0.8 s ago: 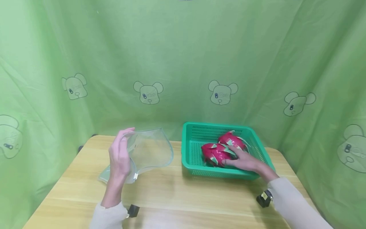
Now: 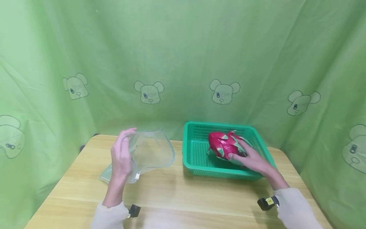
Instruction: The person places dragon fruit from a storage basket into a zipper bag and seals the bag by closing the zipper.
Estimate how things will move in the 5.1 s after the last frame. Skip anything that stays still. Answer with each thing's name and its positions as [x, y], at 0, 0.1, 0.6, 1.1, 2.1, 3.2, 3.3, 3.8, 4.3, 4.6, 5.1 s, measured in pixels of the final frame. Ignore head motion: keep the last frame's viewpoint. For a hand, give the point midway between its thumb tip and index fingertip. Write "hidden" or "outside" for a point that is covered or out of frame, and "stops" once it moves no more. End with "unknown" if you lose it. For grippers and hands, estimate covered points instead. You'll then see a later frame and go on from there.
pink dragon fruit: [225, 146] [226, 144] [227, 142] [232, 141] [239, 138] [241, 135] [241, 135] [241, 134] [239, 135] stops
right hand: [241, 146] [242, 145] [243, 144] [247, 143] [256, 140] [256, 138] [256, 138] [256, 140] [256, 142] stops

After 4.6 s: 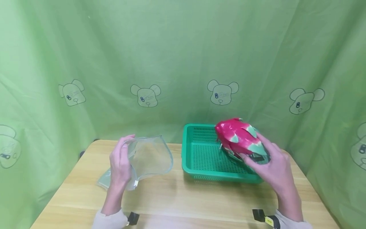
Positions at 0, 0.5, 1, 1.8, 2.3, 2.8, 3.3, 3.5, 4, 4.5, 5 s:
pink dragon fruit: [238, 136] [238, 137] [233, 138] [225, 140] [221, 141] [217, 142] [212, 144] [210, 145] [207, 146] [203, 148] [200, 150]
right hand: [257, 144] [257, 145] [254, 147] [246, 147] [243, 148] [239, 149] [232, 151] [230, 152] [227, 152] [224, 154] [220, 155]

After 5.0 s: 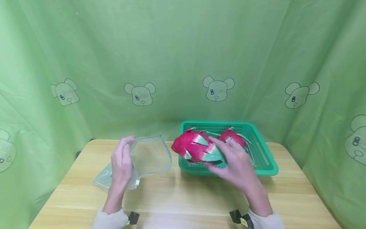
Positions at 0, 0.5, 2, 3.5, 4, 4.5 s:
pink dragon fruit: [196, 147] [193, 148] [183, 152] [172, 152] [166, 153] [158, 156]
right hand: [216, 152] [213, 152] [204, 156] [194, 154] [187, 155] [179, 158]

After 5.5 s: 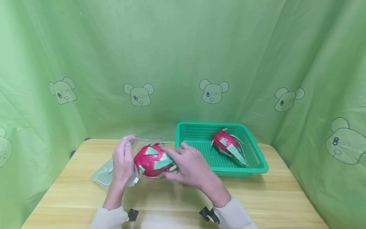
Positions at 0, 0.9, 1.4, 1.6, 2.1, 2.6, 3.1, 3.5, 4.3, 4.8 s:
pink dragon fruit: [153, 160] [150, 161] [148, 162] [147, 163] [145, 166] [145, 167] [146, 170] [145, 171] [142, 174] [141, 172]
left hand: [142, 139] [142, 139] [144, 140] [144, 140] [145, 141] [148, 142] [149, 144] stops
right hand: [171, 159] [164, 160] [160, 162] [159, 164] [157, 166] [154, 162] [156, 166] [158, 161] [154, 167] [153, 163]

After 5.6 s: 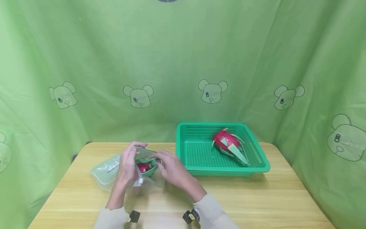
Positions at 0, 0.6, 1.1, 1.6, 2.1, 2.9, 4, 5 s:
pink dragon fruit: [142, 172] [141, 172] [140, 172] [141, 171] [141, 172] [141, 173] [142, 172] [148, 175]
clear zipper bag: [132, 170] [132, 170] [132, 170] [132, 170] [133, 170] [132, 171] [135, 170] [143, 169]
left hand: [151, 146] [149, 145] [146, 145] [146, 145] [147, 145] [145, 144] [143, 143] [138, 142]
right hand: [163, 159] [169, 157] [173, 157] [171, 166] [172, 170] [173, 168] [173, 162] [176, 151]

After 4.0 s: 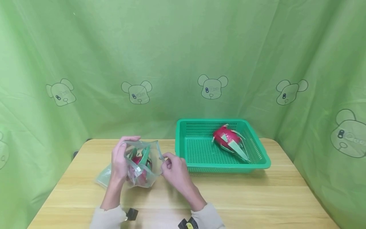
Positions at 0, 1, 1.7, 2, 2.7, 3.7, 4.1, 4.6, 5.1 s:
pink dragon fruit: [140, 170] [147, 173] [150, 175] [151, 173] [152, 170] stops
clear zipper bag: [133, 167] [141, 167] [143, 167] [144, 165] [145, 158] [147, 151] stops
left hand: [141, 141] [136, 140] [134, 139] [135, 136] [136, 125] [129, 114] [129, 109] [132, 111] [135, 111]
right hand: [172, 160] [175, 148] [175, 145] [172, 142] [175, 132] [178, 116] [174, 113] [175, 117] [169, 120]

